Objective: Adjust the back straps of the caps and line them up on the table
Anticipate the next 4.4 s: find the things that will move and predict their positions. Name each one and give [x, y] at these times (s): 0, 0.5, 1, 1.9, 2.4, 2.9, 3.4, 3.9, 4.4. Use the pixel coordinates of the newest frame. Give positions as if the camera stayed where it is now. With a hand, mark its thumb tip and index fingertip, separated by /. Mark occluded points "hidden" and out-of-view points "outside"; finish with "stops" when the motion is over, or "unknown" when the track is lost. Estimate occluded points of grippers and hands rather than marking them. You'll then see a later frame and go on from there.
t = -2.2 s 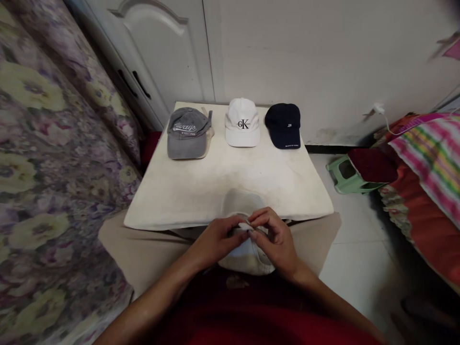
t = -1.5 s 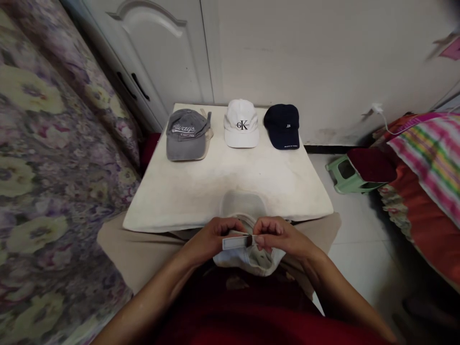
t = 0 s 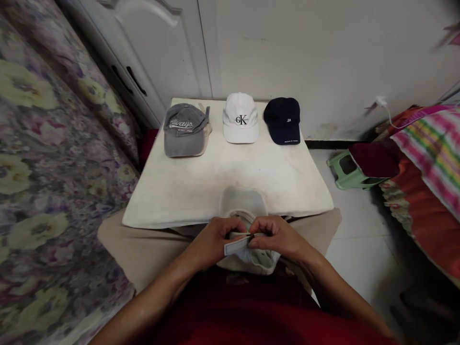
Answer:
left hand: [251, 241]/[243, 245] [250, 238]/[245, 247] [251, 240]/[244, 249] [241, 230]/[236, 235] [251, 236]/[245, 243] [246, 223]/[240, 228] [235, 231]/[230, 232] [239, 232]/[232, 242] [244, 233]/[244, 232]
right hand: [248, 247]/[250, 241] [247, 247]/[252, 242] [248, 246]/[251, 244] [273, 225]/[266, 224] [252, 239]/[255, 241] [245, 236]/[253, 239] [247, 232]/[252, 234] [247, 233]/[249, 230] [253, 224]/[251, 228]

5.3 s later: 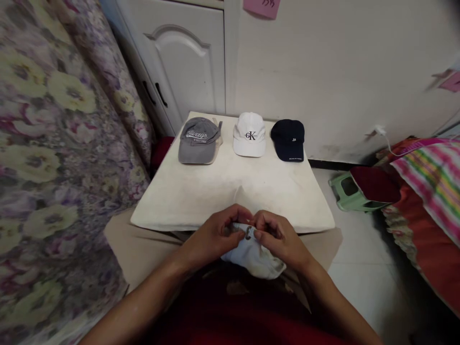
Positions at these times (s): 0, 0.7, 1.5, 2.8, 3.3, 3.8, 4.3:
light blue baseball cap: [251, 244] [254, 245] [259, 239] stops
left hand: [247, 235]/[253, 224] [252, 237]/[258, 231] [251, 243]/[256, 229] [253, 242]/[256, 231] [253, 242]/[257, 231] [254, 243]/[258, 232] [261, 248]/[257, 243]
right hand: [254, 233]/[264, 237] [258, 237]/[268, 241] [258, 232]/[268, 237] [258, 236]/[261, 231] [261, 235]/[262, 238] [268, 240]/[266, 241] [263, 245]/[267, 243]

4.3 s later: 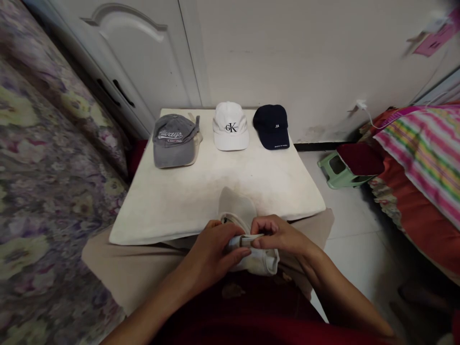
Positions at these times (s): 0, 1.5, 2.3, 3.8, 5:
light blue baseball cap: [247, 238] [241, 242] [239, 237] [237, 239] hidden
left hand: [249, 250]/[246, 244] [246, 242]/[237, 252] [235, 244]/[232, 248] [223, 246]/[231, 246] unknown
right hand: [252, 246]/[257, 243] [252, 241]/[252, 242] [258, 231]/[260, 237] [269, 238]/[261, 227] unknown

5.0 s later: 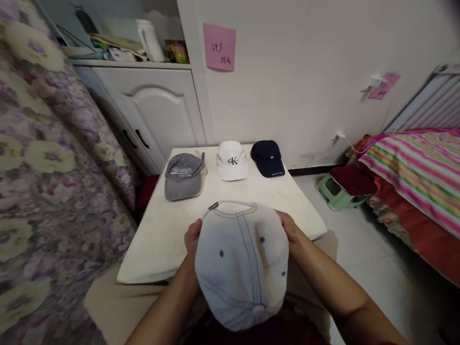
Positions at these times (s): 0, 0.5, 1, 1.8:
light blue baseball cap: hidden [246, 249] [240, 240] [247, 242]

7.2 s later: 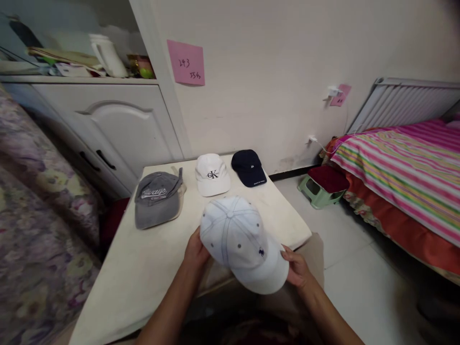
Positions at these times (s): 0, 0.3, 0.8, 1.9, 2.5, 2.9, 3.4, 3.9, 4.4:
light blue baseball cap: [241, 242] [268, 220] [274, 210] stops
left hand: [213, 220]/[214, 220] [244, 190]/[248, 191] [249, 181]/[251, 181] [257, 206]/[255, 203] [264, 213]/[263, 206] [265, 214]/[264, 205] [265, 211]/[264, 207] [253, 192]/[254, 193] [257, 199]/[259, 201]
right hand: [282, 256]/[271, 246] [299, 237]/[290, 227] [300, 222]/[294, 213] [299, 224]/[299, 219] [295, 205]/[294, 209] [288, 202]/[288, 203] [287, 203]/[286, 202] unknown

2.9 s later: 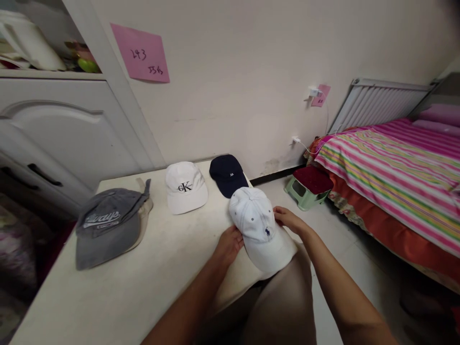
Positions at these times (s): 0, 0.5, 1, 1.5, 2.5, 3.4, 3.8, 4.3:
left hand: [246, 234]/[245, 223] [247, 230]/[246, 225] [233, 207]/[236, 206] [238, 215]/[241, 216] [245, 225]/[245, 225] [218, 267]/[212, 255] [92, 292]/[83, 294] [80, 276]/[90, 271]

